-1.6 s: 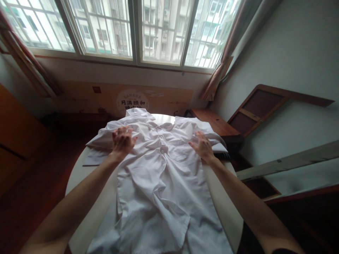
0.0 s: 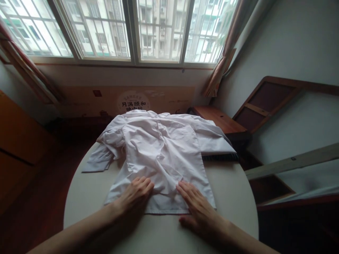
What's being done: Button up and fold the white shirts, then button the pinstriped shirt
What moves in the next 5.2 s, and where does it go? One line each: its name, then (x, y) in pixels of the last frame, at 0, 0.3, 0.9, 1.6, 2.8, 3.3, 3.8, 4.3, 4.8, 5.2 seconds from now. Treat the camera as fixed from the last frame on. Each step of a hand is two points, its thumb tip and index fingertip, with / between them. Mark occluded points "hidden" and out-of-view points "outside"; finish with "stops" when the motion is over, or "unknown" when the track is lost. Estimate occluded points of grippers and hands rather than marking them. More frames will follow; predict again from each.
left hand: (149, 191)/(150, 193) (129, 175)/(133, 174) (147, 198)/(150, 201) (155, 200)/(154, 203) (158, 154)/(158, 154) stops
right hand: (181, 219)/(175, 189) (196, 197)/(186, 192) (210, 165)/(205, 172) (180, 198)/(180, 201) (161, 154)/(162, 153) (163, 152)/(163, 153) (160, 153)/(160, 153) (161, 154)/(158, 154) (163, 153)/(158, 153) (158, 152)/(158, 152)

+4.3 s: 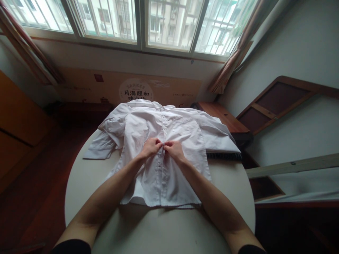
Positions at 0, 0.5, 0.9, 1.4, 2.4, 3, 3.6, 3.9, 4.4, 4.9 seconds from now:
left hand: (162, 144)/(161, 146) (161, 144)/(160, 147) (161, 144)/(161, 147) (160, 143)/(161, 147) (160, 153)/(160, 152) (159, 181)/(164, 171) (160, 164)/(160, 165) stops
right hand: (165, 147)/(161, 147) (167, 147)/(162, 146) (162, 145)/(162, 145) (162, 145)/(160, 145) (170, 164)/(169, 153) (171, 162)/(174, 162) (168, 165)/(167, 166) (165, 164)/(164, 163) (163, 165)/(160, 164) (163, 163)/(161, 162)

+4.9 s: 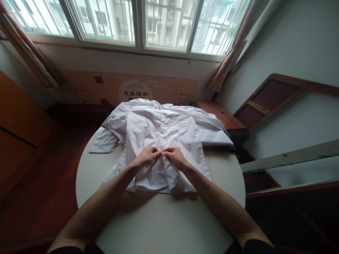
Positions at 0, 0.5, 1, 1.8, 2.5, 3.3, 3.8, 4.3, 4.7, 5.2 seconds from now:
white button-up shirt: (162, 137) (161, 137) (162, 137) (161, 138) (161, 137) (163, 140) (162, 141) (162, 148) (162, 148) (164, 138)
left hand: (160, 153)/(158, 158) (161, 151)/(161, 157) (160, 149)/(161, 153) (155, 189)/(156, 175) (132, 174)/(130, 175) (163, 198)/(162, 196) (139, 181)/(148, 178) (141, 178)/(146, 170) (135, 106)/(132, 103) (132, 97)/(128, 95)
right hand: (162, 154)/(160, 154) (161, 153)/(160, 154) (163, 151)/(162, 153) (172, 193)/(168, 177) (200, 182)/(194, 183) (201, 178)/(196, 180) (189, 186)/(181, 185) (193, 209)/(183, 198) (184, 104)/(189, 98) (189, 107)/(190, 107)

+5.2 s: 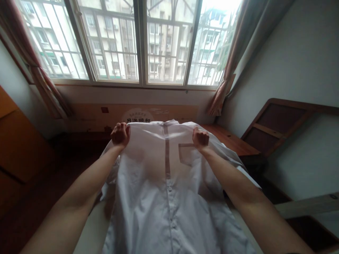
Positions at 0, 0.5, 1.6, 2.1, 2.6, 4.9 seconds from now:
white button-up shirt: (168, 180) (167, 187) (164, 200) (166, 202) (165, 204) (173, 201)
left hand: (131, 130)/(127, 128) (114, 151)/(107, 154) (81, 152)/(101, 150) (50, 106)/(51, 99) (142, 170)/(147, 163) (154, 158)/(148, 145)
right hand: (194, 138)/(194, 137) (171, 174)/(169, 165) (135, 151)/(131, 149) (149, 161)/(145, 165) (174, 188)/(168, 180) (216, 160)/(207, 159)

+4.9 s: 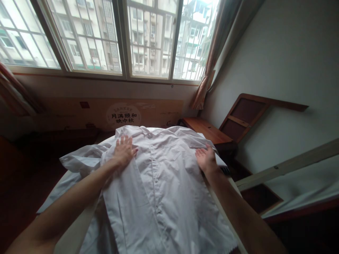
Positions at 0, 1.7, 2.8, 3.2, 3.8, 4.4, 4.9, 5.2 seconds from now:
white button-up shirt: (157, 185) (152, 184) (155, 181) (151, 192) (153, 188) stops
left hand: (140, 150)/(133, 139) (158, 217)/(155, 190) unknown
right hand: (192, 146)/(186, 146) (178, 137)/(181, 139) (168, 135)/(171, 129) (170, 147)/(168, 144) (168, 134)/(169, 134) (163, 148)/(166, 141) (100, 249)/outside outside

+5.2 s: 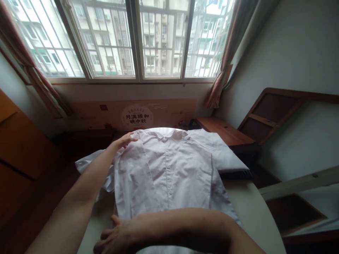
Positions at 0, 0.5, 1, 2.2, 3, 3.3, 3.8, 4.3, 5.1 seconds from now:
white button-up shirt: (167, 185) (164, 191) (164, 194) (166, 201) (174, 195) (178, 195) (176, 194) (174, 187) (172, 186)
left hand: (138, 140)/(136, 135) (134, 142)/(132, 143) (132, 145)/(132, 137) unknown
right hand: outside outside/(74, 251) outside (137, 237)/(120, 208) outside outside outside outside/(154, 251) (157, 138)/(158, 138)

